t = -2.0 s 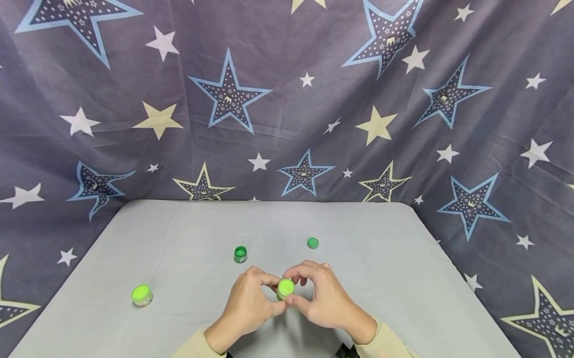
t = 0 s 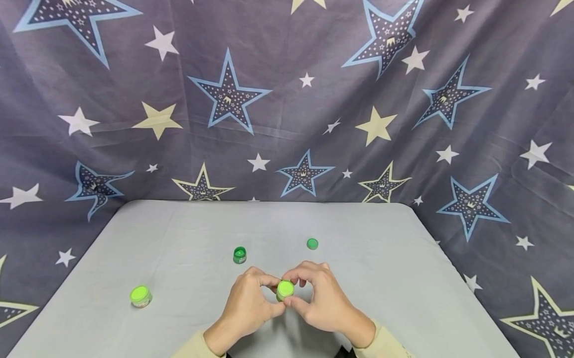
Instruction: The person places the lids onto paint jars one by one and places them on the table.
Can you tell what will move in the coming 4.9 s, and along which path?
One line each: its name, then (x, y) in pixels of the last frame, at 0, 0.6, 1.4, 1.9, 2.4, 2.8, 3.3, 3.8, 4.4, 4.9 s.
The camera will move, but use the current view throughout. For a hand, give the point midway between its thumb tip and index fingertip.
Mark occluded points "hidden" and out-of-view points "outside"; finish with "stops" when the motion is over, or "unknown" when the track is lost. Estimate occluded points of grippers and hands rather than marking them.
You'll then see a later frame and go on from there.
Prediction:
small paint jar with lime green lid: (285, 289) (285, 289) (285, 288) (285, 288) (285, 288) (283, 288) (272, 288) (247, 285) (213, 285) (195, 291)
left hand: (280, 294) (279, 294) (280, 293) (279, 293) (279, 292) (278, 292) (268, 291) (246, 288) (212, 287) (193, 295)
right hand: (276, 291) (279, 291) (276, 288) (276, 291) (276, 290) (276, 290) (276, 282) (285, 280) (302, 277) (313, 274)

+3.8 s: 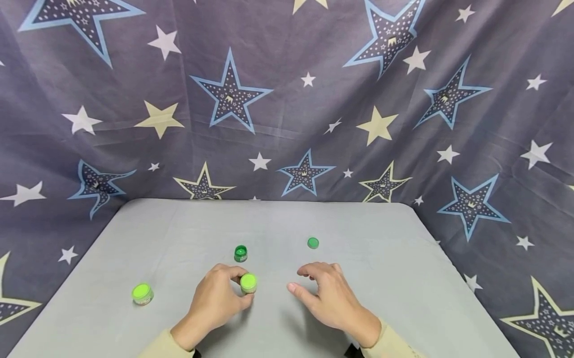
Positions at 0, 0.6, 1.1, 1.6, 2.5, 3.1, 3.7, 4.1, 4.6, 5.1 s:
small paint jar with lime green lid: (248, 283) (215, 283) (197, 289) (193, 293) hidden hidden hidden hidden hidden hidden
left hand: (247, 287) (213, 285) (194, 293) (190, 297) (213, 267) (224, 251) (231, 252) (232, 257) stops
right hand: (285, 279) (303, 275) (314, 273) (318, 273) (316, 277) (315, 274) (313, 273) stops

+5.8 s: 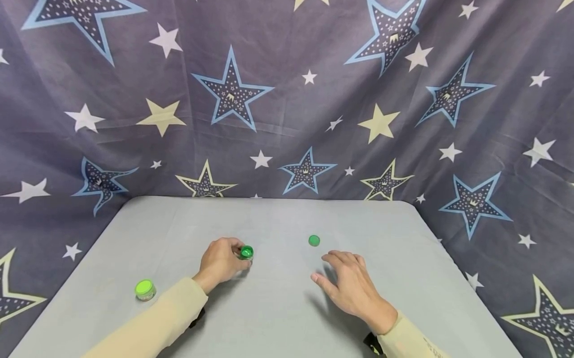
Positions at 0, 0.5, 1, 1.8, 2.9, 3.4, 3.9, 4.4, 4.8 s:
dark green paint jar: (246, 254) (250, 258) (258, 267) (267, 277) (276, 288) stops
left hand: (243, 256) (247, 261) (255, 270) (264, 280) (273, 292) stops
right hand: (311, 265) (310, 261) (308, 253) (309, 242) (307, 239) (307, 242) (307, 243) (308, 242) (304, 248)

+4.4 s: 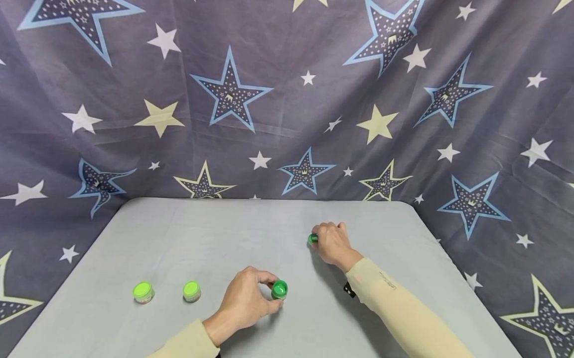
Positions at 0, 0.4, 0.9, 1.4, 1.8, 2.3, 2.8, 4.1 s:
dark green paint jar: (279, 290) (280, 290) (282, 290) (285, 289) (285, 291) (287, 292) (286, 293) (287, 299)
dark green jar lid: (312, 239) (311, 246) (309, 251) (307, 260) (305, 266) (300, 276) (295, 284) (290, 294)
right hand: (307, 243) (303, 248) (300, 254) (298, 264) (295, 269) (291, 277) (286, 286) (280, 297)

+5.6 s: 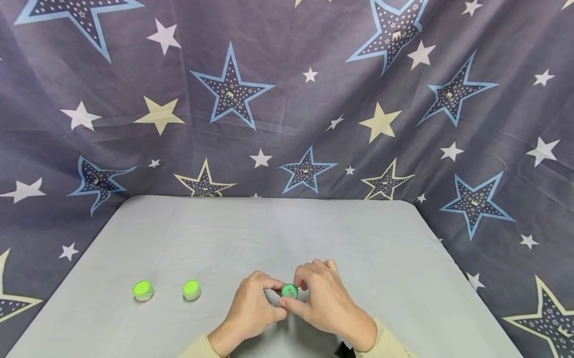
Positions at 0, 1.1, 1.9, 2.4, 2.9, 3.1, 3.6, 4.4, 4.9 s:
right hand: (282, 296) (278, 290) (280, 290) (275, 285) stops

